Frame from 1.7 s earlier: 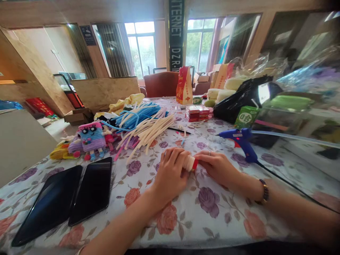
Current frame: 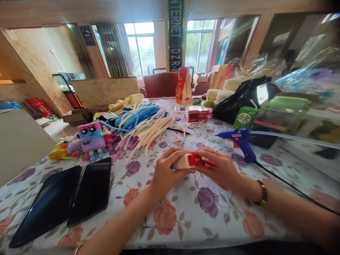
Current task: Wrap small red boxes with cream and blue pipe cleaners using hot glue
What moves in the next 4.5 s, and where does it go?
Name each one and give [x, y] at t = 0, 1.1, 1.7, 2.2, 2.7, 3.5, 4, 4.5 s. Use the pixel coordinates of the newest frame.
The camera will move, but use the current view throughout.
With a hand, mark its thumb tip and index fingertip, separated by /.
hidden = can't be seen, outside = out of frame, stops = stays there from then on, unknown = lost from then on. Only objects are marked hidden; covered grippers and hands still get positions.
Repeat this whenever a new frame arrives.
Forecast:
red box wrapped in blue and cream pipe cleaners: [186, 162] [184, 163] [183, 163] [183, 166] [189, 152] [188, 158] [188, 167] [188, 170]
left hand: [196, 170]/[192, 154] [190, 161]/[186, 156] [188, 157]/[186, 151] [189, 161]/[189, 156] [191, 174]/[180, 135] [182, 172]/[179, 134] [180, 193]/[185, 140] [178, 194]/[187, 140]
right hand: [194, 164]/[190, 153] [193, 166]/[189, 156] [193, 162]/[185, 152] [195, 167]/[189, 161] [206, 159]/[195, 154] [209, 168]/[199, 168] [210, 175]/[200, 184] unknown

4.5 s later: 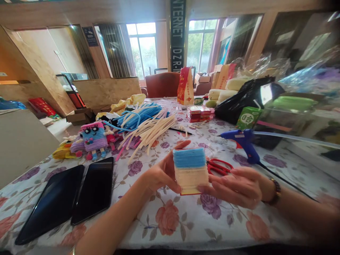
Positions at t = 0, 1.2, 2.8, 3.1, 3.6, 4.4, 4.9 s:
red box wrapped in blue and cream pipe cleaners: [191, 171] [191, 158] [181, 151] [183, 152] [183, 152] [186, 155] [189, 158]
blue hot glue gun: [243, 140] [243, 140] hidden [242, 137] [245, 162] [240, 169] [241, 169]
left hand: [181, 195]/[190, 140] [184, 163]/[186, 141] [172, 146]/[171, 135] [176, 148]/[175, 135] [177, 149]/[178, 135] [183, 153]/[182, 138] [186, 155]/[183, 138]

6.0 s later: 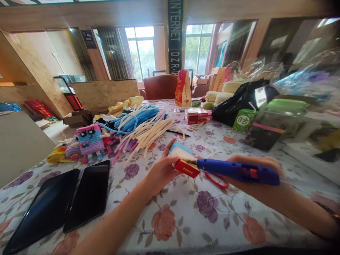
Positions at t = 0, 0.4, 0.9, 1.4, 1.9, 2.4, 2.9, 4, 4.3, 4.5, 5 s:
red box wrapped in blue and cream pipe cleaners: [184, 159] [182, 158] [181, 156] [180, 156] [180, 156] [181, 157] [181, 157] [180, 154] [172, 149] [175, 151] [177, 153]
blue hot glue gun: [239, 171] [239, 171] [239, 170] [240, 170] [239, 169] [241, 168] [241, 167] [248, 164] [241, 145] [238, 142] [238, 142]
left hand: [179, 156]/[179, 140] [177, 155]/[180, 140] [174, 154]/[177, 138] [173, 154]/[175, 138] [173, 153]/[175, 138] [174, 154]/[178, 139] [174, 154]/[178, 139] [174, 152]/[173, 137] [167, 147]/[162, 135] [170, 149]/[164, 135] [172, 151]/[168, 136]
right hand: [220, 176]/[227, 178] [221, 175]/[227, 179] [222, 175]/[229, 178] [223, 175]/[230, 179] [223, 175]/[226, 176] [222, 173]/[225, 171] [222, 171]/[226, 167] [226, 167]/[232, 164] [230, 145]/[234, 150] [226, 147]/[232, 152] [234, 152]/[246, 159]

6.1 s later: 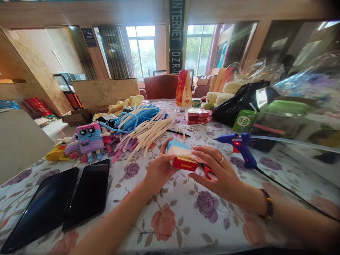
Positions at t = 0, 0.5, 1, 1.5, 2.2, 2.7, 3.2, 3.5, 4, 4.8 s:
red box wrapped in blue and cream pipe cleaners: [182, 156] [184, 157] [184, 158] [183, 160] [182, 161] [181, 161] [172, 156] [170, 154] stops
red-handled scissors: [208, 171] [208, 171] [208, 171] [208, 171] [208, 171] [208, 171] [208, 171] [210, 171] [196, 167] [194, 177]
left hand: [176, 154]/[175, 136] [177, 155]/[177, 137] [177, 156]/[178, 138] [177, 158]/[178, 140] [182, 169]/[179, 143] [185, 168]/[178, 143] [177, 159]/[167, 141] [175, 157]/[160, 142] [177, 157]/[161, 140] [175, 156]/[164, 139]
right hand: [192, 173]/[192, 154] [196, 173]/[194, 159] [195, 173]/[193, 161] [194, 175]/[191, 167] [193, 177]/[190, 172] [194, 178]/[188, 172] [201, 163]/[205, 158] [209, 175]/[213, 172] [195, 162]/[202, 177] [190, 171]/[193, 183]

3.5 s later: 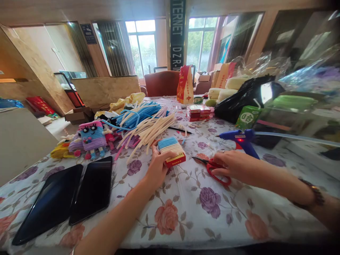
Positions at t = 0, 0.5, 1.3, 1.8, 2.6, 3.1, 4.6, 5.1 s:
red box wrapped in blue and cream pipe cleaners: [172, 151] [171, 150] [172, 150] [171, 149] [166, 149] [165, 148] [181, 154] [181, 155]
red-handled scissors: [212, 167] [201, 162] [198, 172] [197, 173] [191, 170] [190, 167] [200, 172] [201, 172]
left hand: [177, 154]/[162, 139] [179, 154]/[162, 137] [177, 153]/[165, 136] [180, 151]/[164, 135] [175, 150]/[157, 136] [173, 149]/[155, 135] [185, 160]/[176, 134] [187, 166]/[177, 135]
right hand: [211, 171]/[215, 168] [197, 159]/[204, 173] [192, 167]/[195, 179] [191, 164]/[191, 180] [195, 160]/[195, 160] [196, 160]/[191, 158] [198, 163]/[207, 176] [199, 162]/[206, 177]

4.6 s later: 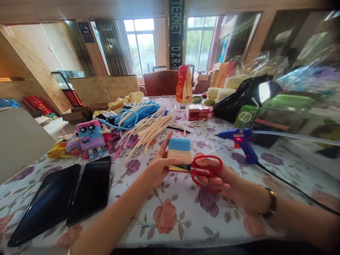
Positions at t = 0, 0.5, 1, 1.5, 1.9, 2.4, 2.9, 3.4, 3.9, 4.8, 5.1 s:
red box wrapped in blue and cream pipe cleaners: [180, 153] [180, 154] [180, 153] [173, 148] [173, 148] [172, 148] [172, 147] [170, 148] [167, 155] stops
red-handled scissors: [198, 171] [199, 170] [199, 169] [203, 160] [204, 157] [203, 161] [200, 162] [198, 157] [185, 150] [170, 142] [163, 138]
left hand: [184, 159]/[175, 133] [186, 165]/[176, 134] [186, 164]/[175, 133] [176, 150]/[165, 130] [181, 153]/[165, 131] [180, 155]/[164, 132] [177, 150]/[163, 130] [173, 145]/[166, 136] [174, 140]/[177, 143] [165, 135]/[165, 139] [158, 131]/[157, 135]
right hand: [196, 162]/[205, 175] [197, 161]/[205, 176] [197, 161]/[206, 177] [202, 153]/[210, 167] [204, 152]/[212, 164] [202, 154]/[211, 168] [198, 156]/[206, 170] [200, 151]/[193, 157] [187, 144]/[181, 147] [181, 140]/[185, 145] [186, 135]/[189, 139]

